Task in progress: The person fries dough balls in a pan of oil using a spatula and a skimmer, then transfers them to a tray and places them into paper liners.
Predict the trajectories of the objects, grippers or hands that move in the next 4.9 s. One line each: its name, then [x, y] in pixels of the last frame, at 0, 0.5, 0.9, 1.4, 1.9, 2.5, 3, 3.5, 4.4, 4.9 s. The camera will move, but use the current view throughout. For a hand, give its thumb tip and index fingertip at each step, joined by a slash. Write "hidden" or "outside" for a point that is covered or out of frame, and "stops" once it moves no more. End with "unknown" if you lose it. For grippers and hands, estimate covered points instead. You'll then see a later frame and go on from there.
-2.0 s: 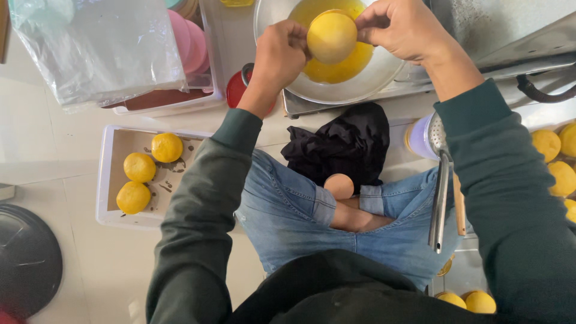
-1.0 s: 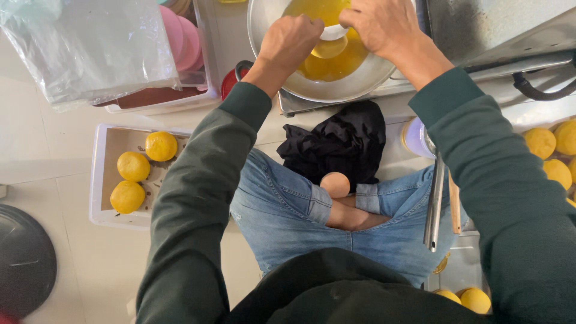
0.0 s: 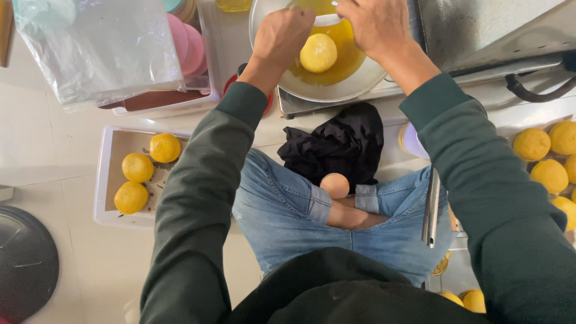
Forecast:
yellow dough ball: [475, 302] [475, 302] [475, 302] [475, 302] [475, 302] [475, 302] [475, 302] [475, 302] [475, 281] [500, 287]
round gold liner with tab: [328, 19] [405, 85] [535, 215] [513, 285] [450, 267] stops
round gold liner with tab: hidden hidden hidden hidden hidden hidden hidden [475, 303] [471, 295] [502, 302]
left hand: [290, 27]/[298, 29] [374, 81]/[379, 80] [497, 201]/[508, 196] [483, 271]/[496, 264] [440, 258]/[439, 250] [449, 285]/[463, 291] [453, 285]/[466, 290] [449, 271]/[459, 274] [452, 264]/[457, 265] [476, 264]/[489, 254]
right hand: [356, 10]/[348, 17] [427, 88]/[426, 92] [544, 219]/[543, 213] [511, 290]/[513, 285] [454, 278]/[455, 273] [478, 323]/[488, 315] [469, 314]/[480, 311] [469, 302]/[481, 306] [476, 296]/[476, 293] [509, 307]/[509, 304]

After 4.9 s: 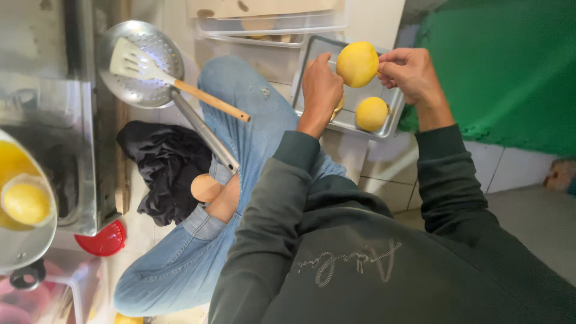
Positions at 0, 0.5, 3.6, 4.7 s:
yellow dough ball: [357, 64] [175, 125] outside outside
round gold liner with tab: [378, 67] [232, 82] outside [330, 79]
left hand: [326, 79]/[325, 55] [163, 117]/[181, 103] outside [309, 106]/[304, 67]
right hand: [379, 68]/[377, 64] [228, 79]/[222, 77] outside [346, 71]/[343, 66]

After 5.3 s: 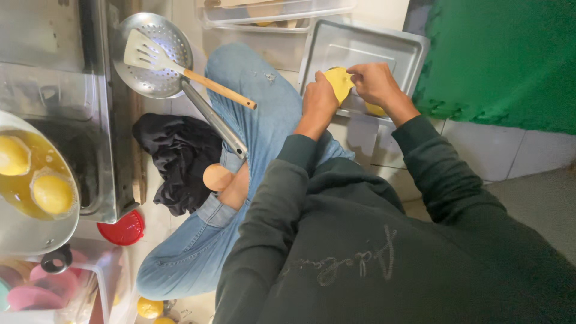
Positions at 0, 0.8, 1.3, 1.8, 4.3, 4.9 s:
yellow dough ball: [375, 109] [375, 109] [375, 109] [378, 82] [27, 166] [43, 164]
round gold liner with tab: hidden hidden [396, 97] [395, 79] [11, 159] [5, 150]
left hand: [338, 98]/[321, 80] [344, 118]/[349, 117] [346, 118]/[347, 115] [340, 113]/[345, 113] [10, 198]/[8, 193] outside/[8, 189]
right hand: [357, 76]/[348, 71] [396, 98]/[394, 84] [395, 95]/[395, 90] [392, 80]/[391, 77] [5, 134]/[14, 138] [9, 123]/[16, 124]

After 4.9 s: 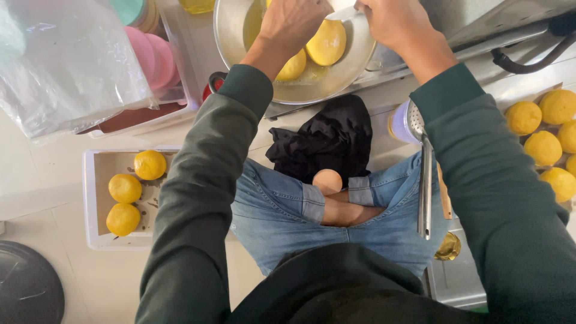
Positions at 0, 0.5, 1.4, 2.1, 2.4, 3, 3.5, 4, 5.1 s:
round gold liner with tab: [343, 13] [360, 18] [512, 249] [453, 242] [443, 236] [461, 240] hidden hidden hidden
white slotted spatula with wooden handle: [440, 171] [440, 171] [440, 171] [440, 171] [440, 171] [440, 171] [440, 171] [441, 141] [374, 73]
left hand: [288, 13]/[307, 24] [292, 24]/[314, 24] [512, 251]/[499, 245] [442, 260]/[441, 258] [440, 258]/[441, 256] [460, 272]/[446, 268] [495, 254]/[476, 254] [397, 172]/[386, 184] [323, 136]/[323, 136]

